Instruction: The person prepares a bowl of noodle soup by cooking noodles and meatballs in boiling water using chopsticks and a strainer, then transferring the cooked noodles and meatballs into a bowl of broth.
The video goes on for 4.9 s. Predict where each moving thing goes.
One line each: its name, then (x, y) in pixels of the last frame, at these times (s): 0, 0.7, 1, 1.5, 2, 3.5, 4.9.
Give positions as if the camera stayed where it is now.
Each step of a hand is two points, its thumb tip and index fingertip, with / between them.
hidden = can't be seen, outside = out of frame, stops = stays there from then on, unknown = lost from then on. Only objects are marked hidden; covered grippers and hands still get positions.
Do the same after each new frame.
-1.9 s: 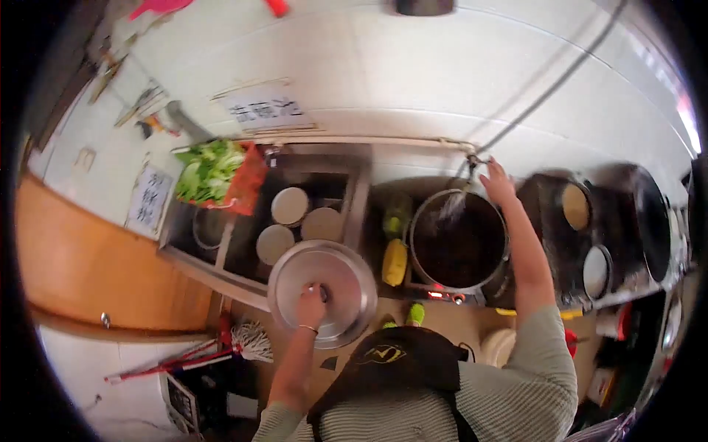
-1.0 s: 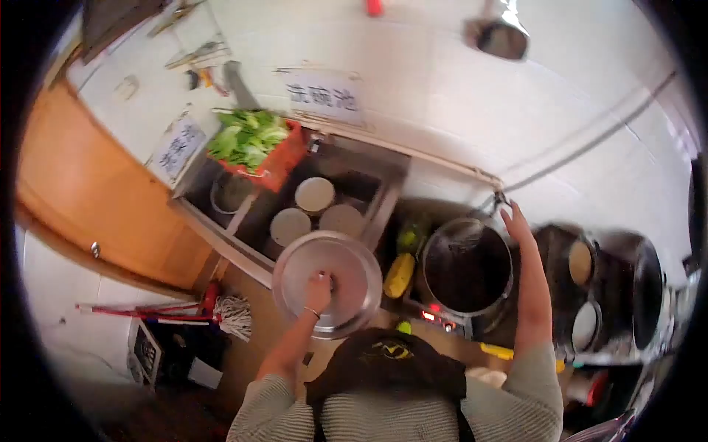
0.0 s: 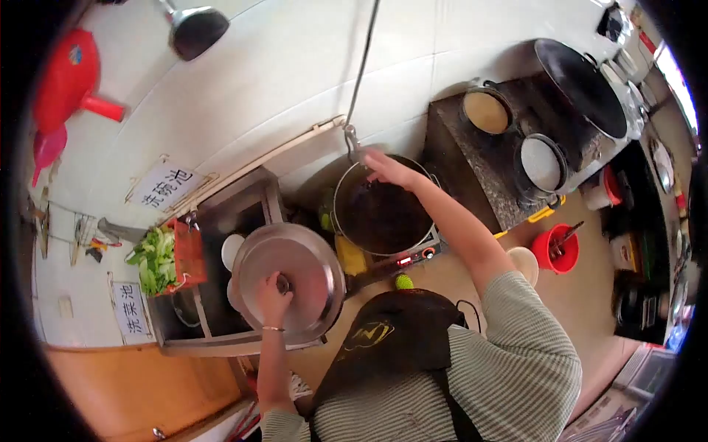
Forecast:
flat steel pot lid with knob: (288, 284) (376, 237) (393, 239) (385, 206) (387, 201) (387, 201) hidden
left hand: (288, 296)/(278, 276) (375, 242)/(378, 227) (394, 247)/(396, 233) (386, 212)/(388, 198) (445, 275)/(445, 260) (615, 275)/(612, 273) (644, 111)/(640, 108)
right hand: (366, 158)/(365, 151) (484, 375)/(480, 377) (447, 388)/(444, 387) (444, 395)/(442, 395) (471, 393)/(466, 392) (596, 349)/(592, 349) (635, 83)/(632, 83)

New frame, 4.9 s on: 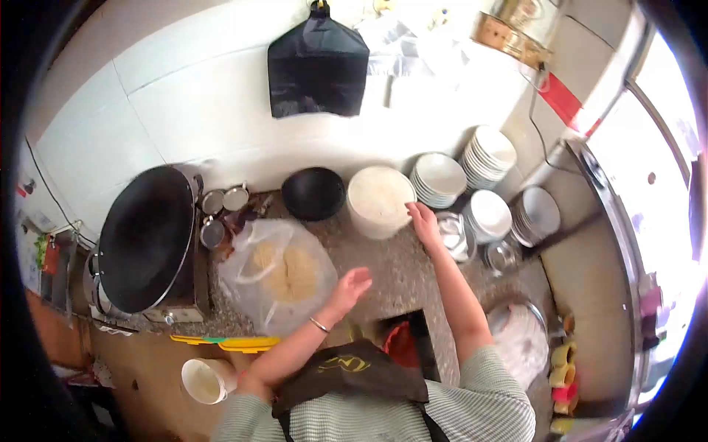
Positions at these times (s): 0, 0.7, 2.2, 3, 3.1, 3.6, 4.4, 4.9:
white tub of pickled vegetables: (381, 208) (386, 249) (389, 269) (390, 266) (391, 265) (394, 269) (384, 267) (388, 236)
round white plastic tub lid: (382, 196) (387, 246) (392, 267) (389, 260) (389, 259) (406, 244) (380, 195) (380, 195)
left hand: (370, 283)/(370, 272) (347, 226)/(353, 231) (347, 235)/(355, 234) (346, 236)/(353, 233) (348, 239)/(356, 236) (352, 236)/(357, 236) (347, 236)/(333, 232) (335, 211)/(319, 208)
right hand: (410, 206)/(409, 205) (371, 183)/(377, 187) (348, 218)/(354, 217) (343, 226)/(345, 225) (343, 226)/(345, 225) (359, 198)/(366, 197) (381, 209)/(394, 203) (399, 212)/(403, 209)

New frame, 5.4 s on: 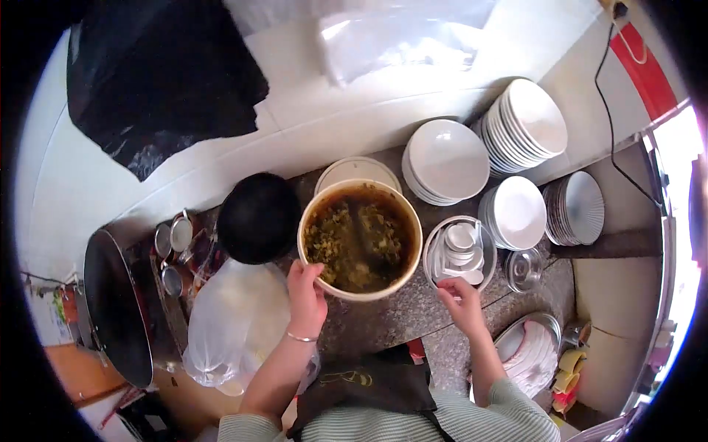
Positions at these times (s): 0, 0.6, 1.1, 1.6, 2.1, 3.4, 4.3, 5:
white tub of pickled vegetables: (360, 240) (354, 198) stops
domed metal pot lid: hidden outside outside outside outside outside (523, 388) (525, 393)
white cloth with red trim: hidden hidden outside outside outside outside (549, 388) (545, 389)
left hand: (318, 266)/(312, 268) (360, 290)/(365, 285) (426, 435)/(419, 435) outside outside outside (544, 405)/(549, 396) outside
right hand: (440, 292)/(442, 284) (433, 391)/(434, 383) outside outside outside outside unknown

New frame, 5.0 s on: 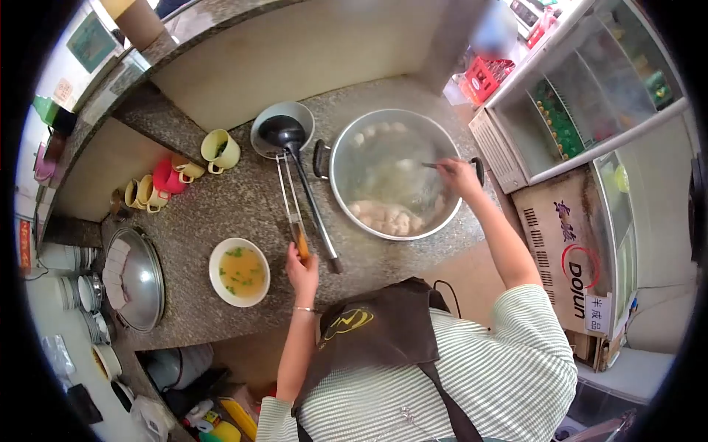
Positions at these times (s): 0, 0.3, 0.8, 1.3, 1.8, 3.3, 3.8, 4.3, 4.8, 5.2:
pair of long dark chopsticks: (445, 167) (463, 197) (428, 197) (437, 165) (493, 190) (429, 167) (352, 147) (306, 180) (125, 274) (166, 295)
wire strainer with wooden handle: (291, 199) (283, 204) (303, 258) (308, 250) (325, 240) (295, 264) (276, 304) (249, 327) (209, 389) (177, 391)
left hand: (315, 257)/(293, 243) (306, 260)/(291, 257) (345, 316)/(333, 316) (348, 319)/(337, 317) (351, 316)/(340, 312) (346, 329)/(335, 327) (345, 354)/(333, 354) (320, 369)/(311, 367) (261, 407)/(258, 406) (221, 412)/(219, 413)
right hand: (441, 169)/(440, 166) (473, 191)/(474, 193) (446, 192)/(439, 195) (444, 167)/(442, 165) (512, 183)/(508, 185) (497, 171)/(484, 172) (389, 166)/(385, 163) (359, 200)/(349, 197) (123, 308)/(118, 306) (175, 333)/(166, 333)

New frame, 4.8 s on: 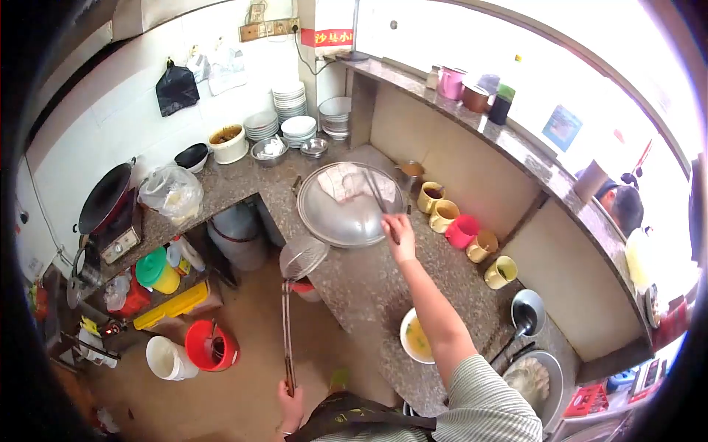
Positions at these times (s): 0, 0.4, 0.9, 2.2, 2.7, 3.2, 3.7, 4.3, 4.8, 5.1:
pair of long dark chopsticks: (382, 207) (393, 262) (380, 243) (394, 257) (502, 315) (533, 416) (540, 438) outside outside (542, 436)
wire strainer with wooden handle: (289, 318) (270, 275) (325, 226) (324, 229) (340, 224) (512, 353) (525, 389) (523, 404) (526, 392) (521, 404)
bunch of pale noodles: (524, 385) (524, 385) (524, 385) (524, 385) (524, 385) (524, 385) (524, 385) (521, 406) (523, 395) (517, 401)
left hand: (300, 385)/(295, 380) (270, 339)/(267, 334) (314, 280)/(310, 276) (314, 280)/(312, 277) (322, 284)/(320, 275) (464, 382)/(466, 375) (502, 399)/(504, 389) (509, 403)/(502, 407) (505, 404)/(497, 405) (506, 411)/(500, 408)
right hand: (385, 226)/(386, 219) (402, 304)/(401, 296) (382, 279)/(385, 269) (426, 290)/(422, 287) (521, 376)/(518, 370) (536, 427)/(536, 426) (540, 437)/(541, 435) outside outside outside

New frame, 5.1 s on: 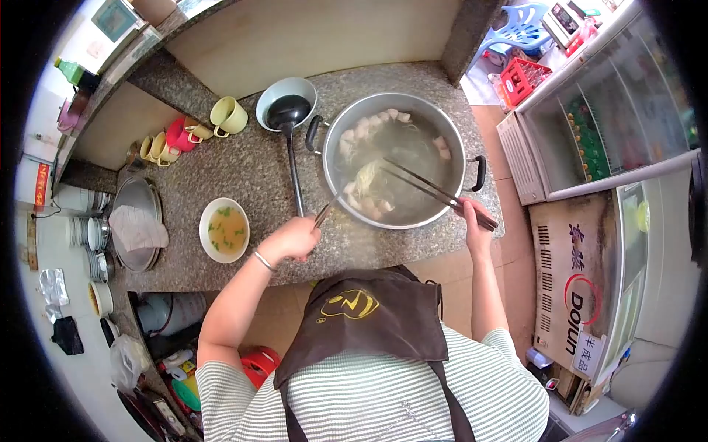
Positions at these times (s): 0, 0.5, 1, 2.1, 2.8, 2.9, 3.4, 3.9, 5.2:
pair of long dark chopsticks: (438, 192) (478, 179) (446, 195) (436, 188) (434, 198) (434, 185) (448, 172) (428, 184) (435, 176)
bunch of pale noodles: (368, 179) (373, 155) (381, 185) (371, 176) (361, 175) (360, 179) (366, 168) (358, 176) (359, 170)
left hand: (317, 229)/(311, 231) (311, 220)/(315, 227) (329, 236)/(325, 235) (318, 228)/(317, 237) (309, 236)/(306, 229) (308, 235)/(307, 232) (299, 222)/(309, 228) (308, 231)/(306, 229) (311, 234)/(311, 239)
right hand: (467, 203)/(461, 200) (501, 200)/(499, 195) (480, 207)/(472, 205) (462, 190)/(458, 189) (460, 195)/(452, 193) (467, 193)/(461, 192) (480, 180)/(477, 176) (459, 183)/(454, 180) (468, 175)/(464, 173)

